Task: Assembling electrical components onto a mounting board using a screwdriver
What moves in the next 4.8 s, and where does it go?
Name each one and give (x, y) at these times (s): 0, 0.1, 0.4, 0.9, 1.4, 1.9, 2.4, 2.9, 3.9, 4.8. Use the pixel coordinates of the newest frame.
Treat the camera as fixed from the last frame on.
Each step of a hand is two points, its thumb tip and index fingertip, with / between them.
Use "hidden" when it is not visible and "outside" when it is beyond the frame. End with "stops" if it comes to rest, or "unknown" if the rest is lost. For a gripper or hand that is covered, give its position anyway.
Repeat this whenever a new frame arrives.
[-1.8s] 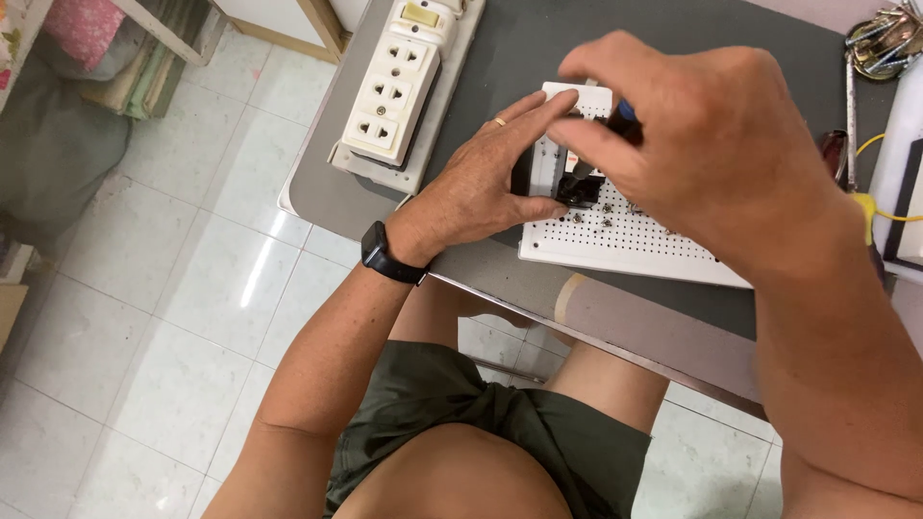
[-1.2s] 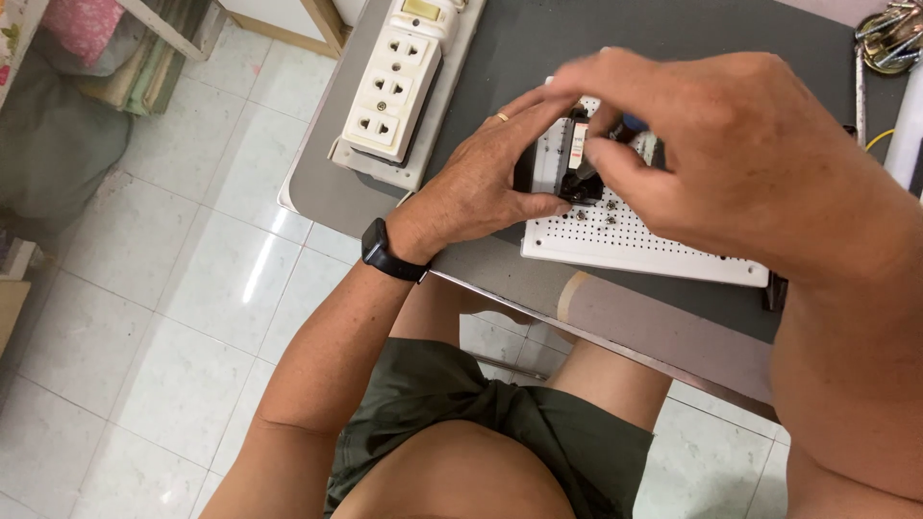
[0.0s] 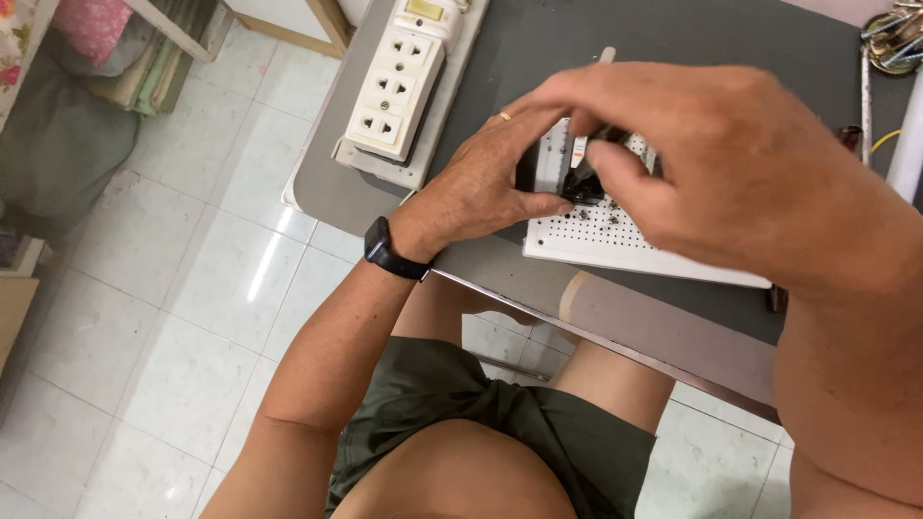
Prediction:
blue and black screwdriver: (610, 141) (624, 120) (594, 144) (622, 126) (632, 116) (627, 139) (628, 126) (639, 124) (645, 140) (647, 198)
right hand: (618, 141)/(535, 98) (579, 112)/(564, 79) (593, 147)/(519, 93) (596, 98)/(588, 90) (609, 109)/(608, 80) (617, 114)/(586, 101) (554, 110)/(603, 87) (637, 123)/(582, 89) (622, 114)/(579, 104) (625, 164)/(641, 140)

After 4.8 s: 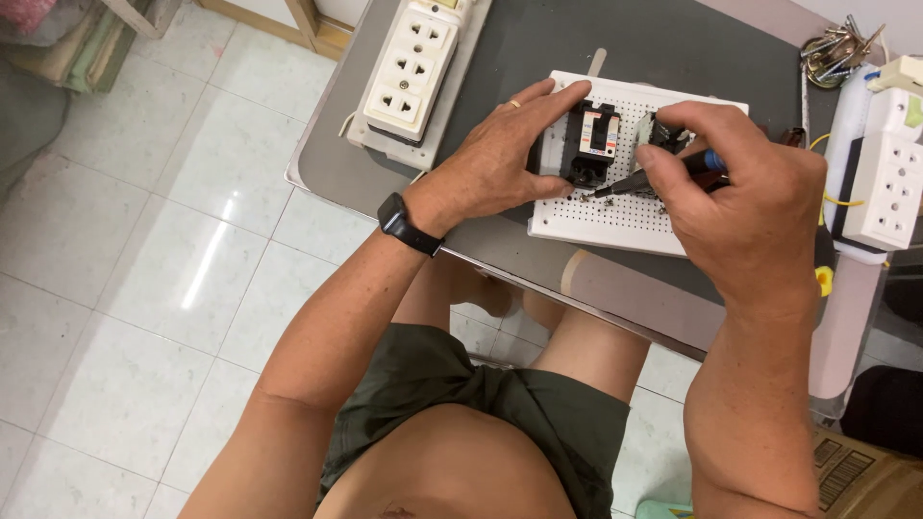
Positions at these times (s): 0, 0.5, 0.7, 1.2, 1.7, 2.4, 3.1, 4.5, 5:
blue and black screwdriver: (666, 172) (661, 155) (659, 165) (660, 160) (649, 175) (656, 164) (660, 153) (659, 163) (670, 162)
left hand: (566, 192)/(585, 85) (564, 193)/(586, 86) (565, 195)/(584, 87) (564, 195)/(586, 88) (563, 195)/(584, 88) (566, 188)/(589, 84) (500, 86)/(518, 44) (569, 194)/(588, 86) (571, 194)/(588, 88)
right hand: (646, 142)/(665, 120) (630, 136)/(627, 114) (657, 167)/(623, 126) (632, 144)/(626, 131) (651, 169)/(601, 111) (614, 163)/(615, 126) (619, 137)/(639, 121) (663, 159)/(624, 106) (667, 163)/(635, 100)

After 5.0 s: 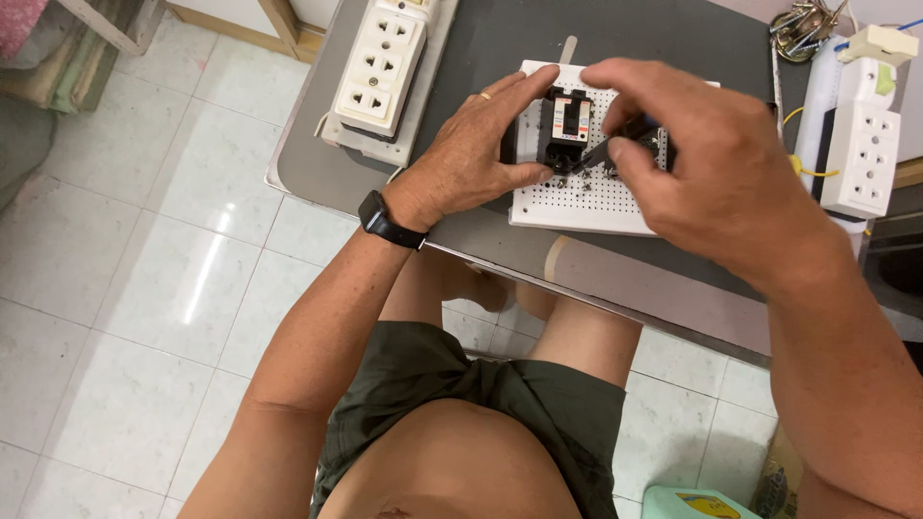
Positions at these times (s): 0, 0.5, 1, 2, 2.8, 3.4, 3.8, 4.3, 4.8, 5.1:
blue and black screwdriver: (629, 134) (632, 132) (635, 132) (646, 135) (665, 123) (648, 120) (653, 117) (623, 130) (625, 126) (648, 105)
right hand: (628, 136)/(590, 75) (633, 133)/(593, 74) (597, 119)/(600, 79) (634, 122)/(618, 94) (676, 98)/(663, 67) (636, 102)/(619, 71) (649, 107)/(630, 56) (607, 133)/(563, 111) (622, 126)/(577, 93) (608, 104)/(610, 66)

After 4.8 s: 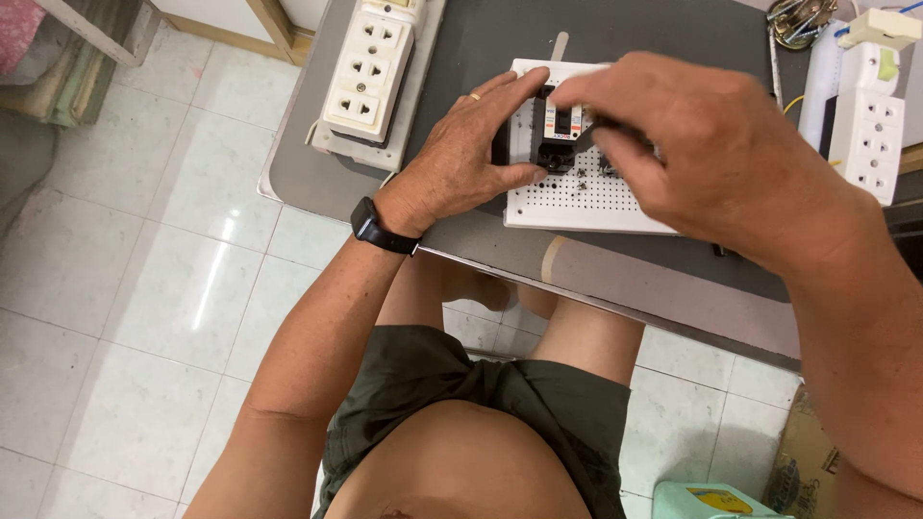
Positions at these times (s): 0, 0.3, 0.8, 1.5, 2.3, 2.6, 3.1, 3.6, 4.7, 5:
blue and black screwdriver: (613, 125) (637, 103) (633, 100) (622, 85) (621, 98) (620, 99) (627, 92) (629, 95) (639, 99) (636, 91)
right hand: (610, 125)/(563, 94) (597, 102)/(597, 64) (596, 79)/(607, 64) (567, 86)/(626, 83) (592, 88)/(606, 86) (619, 85)/(577, 72) (589, 77)/(617, 85) (590, 80)/(641, 103) (629, 93)/(602, 82) (598, 90)/(617, 77)

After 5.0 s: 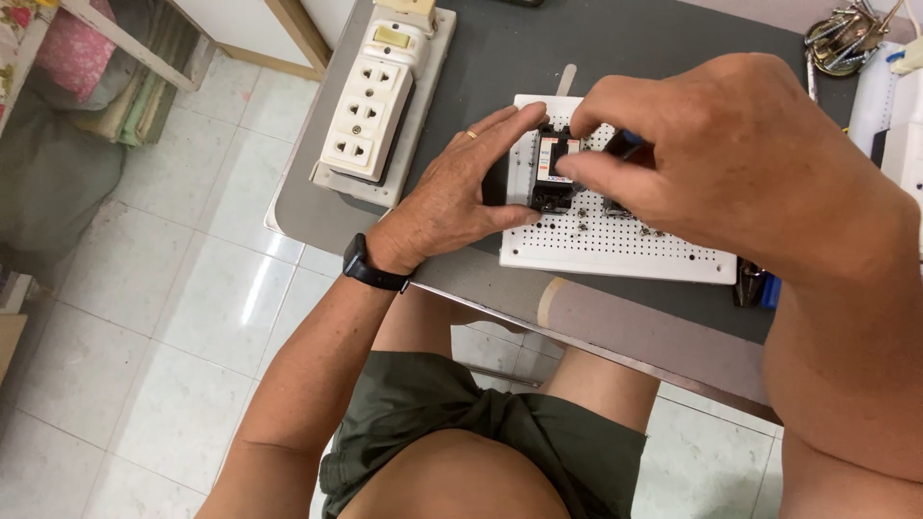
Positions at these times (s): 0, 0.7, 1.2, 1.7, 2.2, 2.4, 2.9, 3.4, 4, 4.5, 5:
blue and black screwdriver: (617, 147) (612, 159) (612, 160) (601, 161) (608, 142) (600, 156) (608, 147) (605, 159) (615, 157) stops
right hand: (577, 145)/(597, 133) (608, 158)/(571, 145) (621, 154)/(568, 140) (597, 165)/(530, 119) (576, 146)/(553, 96) (585, 165)/(519, 96) (581, 154)/(543, 103) (592, 169)/(527, 112) (611, 164)/(545, 112) (606, 165)/(546, 106) (594, 167)/(562, 120)

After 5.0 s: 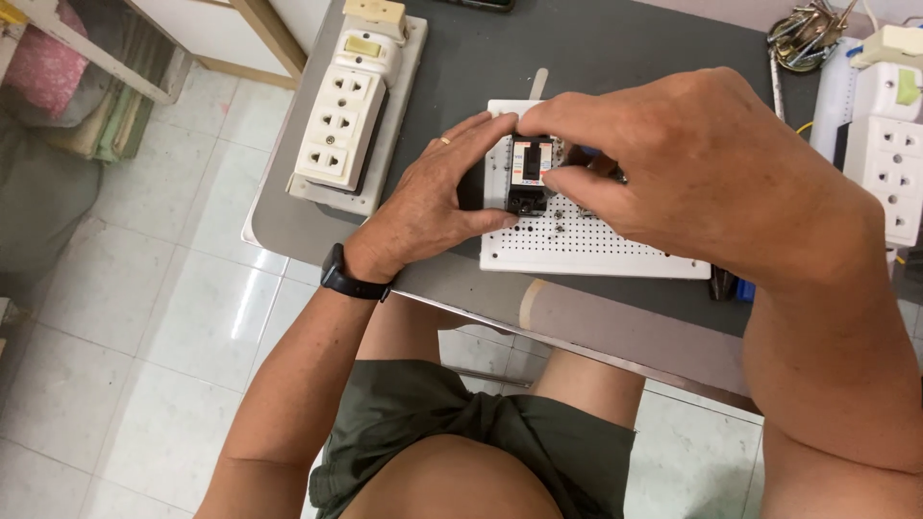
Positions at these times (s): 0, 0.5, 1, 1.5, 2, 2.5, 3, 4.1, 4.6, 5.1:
blue and black screwdriver: (581, 156) (574, 153) (570, 162) (565, 173) (562, 159) (567, 161) (572, 154) (565, 155) (558, 159) (559, 175)
right hand: (559, 171)/(525, 126) (551, 143)/(549, 122) (553, 157)/(496, 156) (570, 175)/(504, 154) (557, 157)/(494, 127) (553, 168)/(483, 109) (550, 155)/(505, 116) (549, 161)/(498, 109) (545, 131)/(552, 151) (552, 171)/(510, 149)

